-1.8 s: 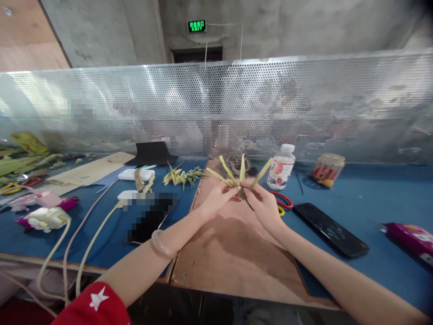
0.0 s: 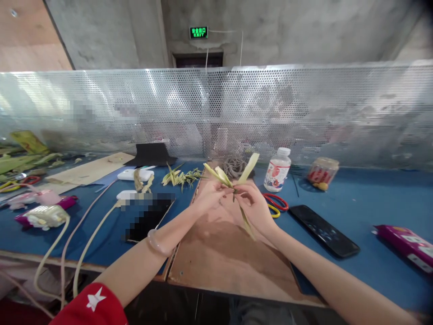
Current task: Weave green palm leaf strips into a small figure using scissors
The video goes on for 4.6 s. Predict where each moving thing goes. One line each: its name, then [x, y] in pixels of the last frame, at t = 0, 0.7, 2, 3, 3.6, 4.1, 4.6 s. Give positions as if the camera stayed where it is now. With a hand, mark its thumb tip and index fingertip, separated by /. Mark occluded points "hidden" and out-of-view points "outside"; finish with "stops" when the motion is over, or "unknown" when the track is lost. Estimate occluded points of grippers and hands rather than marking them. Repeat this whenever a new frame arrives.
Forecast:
right hand: [238, 195]/[233, 190] [240, 194]/[237, 182] [246, 194]/[235, 181] [239, 191]/[235, 189] [241, 191]/[236, 193] [237, 197]/[235, 191] [245, 190]/[241, 187]

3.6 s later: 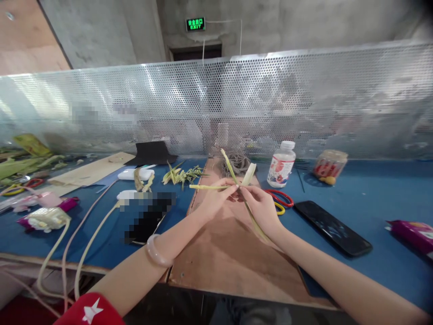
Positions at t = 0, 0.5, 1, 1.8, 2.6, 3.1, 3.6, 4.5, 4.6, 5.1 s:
left hand: [238, 188]/[239, 190] [237, 191]/[238, 192] [235, 185]/[237, 186] [237, 187]/[239, 187] [237, 186]/[238, 190] [242, 191]/[240, 191] [242, 198]/[241, 191] [237, 186]/[239, 194] [238, 192]/[240, 198] [239, 198]/[239, 198]
right hand: [242, 188]/[237, 190] [238, 195]/[237, 188] [247, 188]/[242, 185] [243, 188]/[245, 183] [243, 192]/[243, 186] [242, 193]/[237, 189] [244, 191]/[240, 184] [243, 194]/[237, 180] stops

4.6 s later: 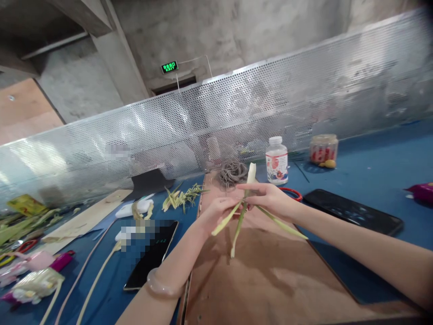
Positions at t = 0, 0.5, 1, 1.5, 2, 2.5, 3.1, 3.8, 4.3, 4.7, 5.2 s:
left hand: [240, 199]/[244, 205] [242, 205]/[243, 206] [245, 203]/[244, 203] [243, 200]/[237, 200] [242, 201]/[237, 201] [242, 199]/[239, 199] [241, 201]/[237, 194] [244, 203]/[240, 199] [245, 204]/[243, 200] [247, 205]/[244, 201] [255, 214]/[252, 205]
right hand: [246, 201]/[235, 187] [245, 200]/[235, 187] [247, 197]/[238, 184] [245, 214]/[238, 179] [241, 202]/[238, 180] [243, 197]/[239, 180] [246, 207]/[234, 185] [242, 201]/[243, 173] [244, 194]/[265, 167] [243, 196]/[264, 157] [255, 205]/[236, 187]

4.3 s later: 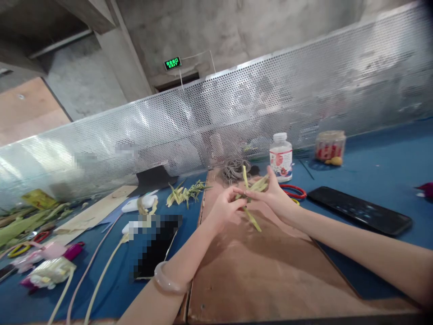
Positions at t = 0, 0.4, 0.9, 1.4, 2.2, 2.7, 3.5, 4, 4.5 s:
green woven palm leaf figure: [246, 194] [248, 196] [251, 202] [249, 206] [249, 204] [245, 204] [239, 197] [236, 197] [236, 194]
left hand: [248, 200]/[246, 196] [250, 201]/[247, 197] [258, 209]/[255, 200] [256, 210]/[256, 199] [254, 208]/[256, 197] [251, 208]/[253, 194] [238, 187]/[243, 190] [232, 185]/[232, 192] [227, 184]/[229, 189]
right hand: [247, 190]/[269, 164] [247, 191]/[268, 153] [258, 200]/[239, 182] [244, 219]/[242, 198] [254, 197]/[240, 192] [251, 200]/[244, 201] [249, 197]/[241, 184] [245, 198]/[239, 193] [248, 193]/[243, 194]

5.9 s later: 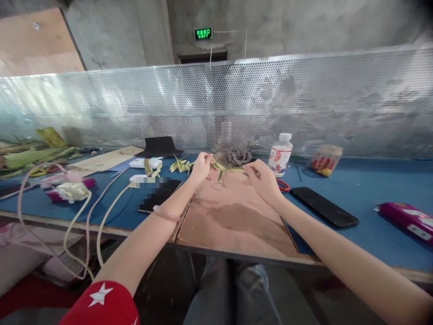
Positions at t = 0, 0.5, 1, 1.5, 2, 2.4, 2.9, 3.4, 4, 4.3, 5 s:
green woven palm leaf figure: [222, 169] [222, 172] [228, 175] [224, 175] [219, 171] [220, 172] [226, 176] [229, 177] [229, 178] [230, 181] [230, 177]
left hand: [213, 156]/[213, 159] [217, 162]/[217, 170] [229, 163]/[226, 172] [220, 160]/[221, 166] [206, 153]/[208, 160] [216, 154]/[216, 163] [223, 156]/[224, 167] [232, 168]/[228, 174] [232, 167]/[227, 173] [235, 172]/[228, 178] [227, 162]/[226, 165]
right hand: [247, 168]/[245, 174] [238, 179]/[236, 180] [236, 181]/[236, 182] [237, 182]/[234, 189] [233, 188]/[232, 191] [240, 179]/[240, 166] [234, 180]/[232, 177] [235, 186]/[237, 186] [237, 185]/[232, 172] [238, 189]/[230, 178] [238, 183]/[232, 175]

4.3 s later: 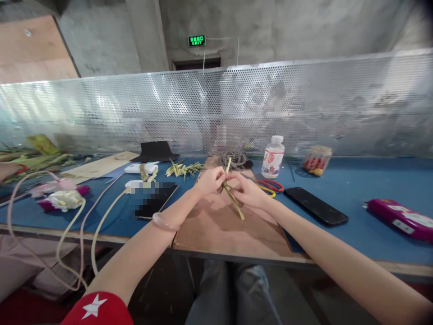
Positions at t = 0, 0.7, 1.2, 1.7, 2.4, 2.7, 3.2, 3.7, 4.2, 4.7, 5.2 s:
left hand: [230, 175]/[224, 181] [222, 166]/[221, 168] [222, 165]/[220, 171] [231, 173]/[228, 179] [231, 172]/[228, 177] [227, 167]/[226, 171] [227, 166]/[227, 169] [228, 167]/[227, 172] [232, 174]/[230, 181] [230, 172]/[229, 180] [230, 169]/[229, 182]
right hand: [234, 192]/[226, 181] [233, 186]/[228, 179] [234, 188]/[231, 192] [231, 185]/[227, 182] [231, 186]/[230, 184] [232, 185]/[229, 181] [237, 182]/[232, 183] [241, 186]/[230, 178] [237, 184]/[231, 178] [238, 185]/[231, 177] [233, 181]/[232, 178]

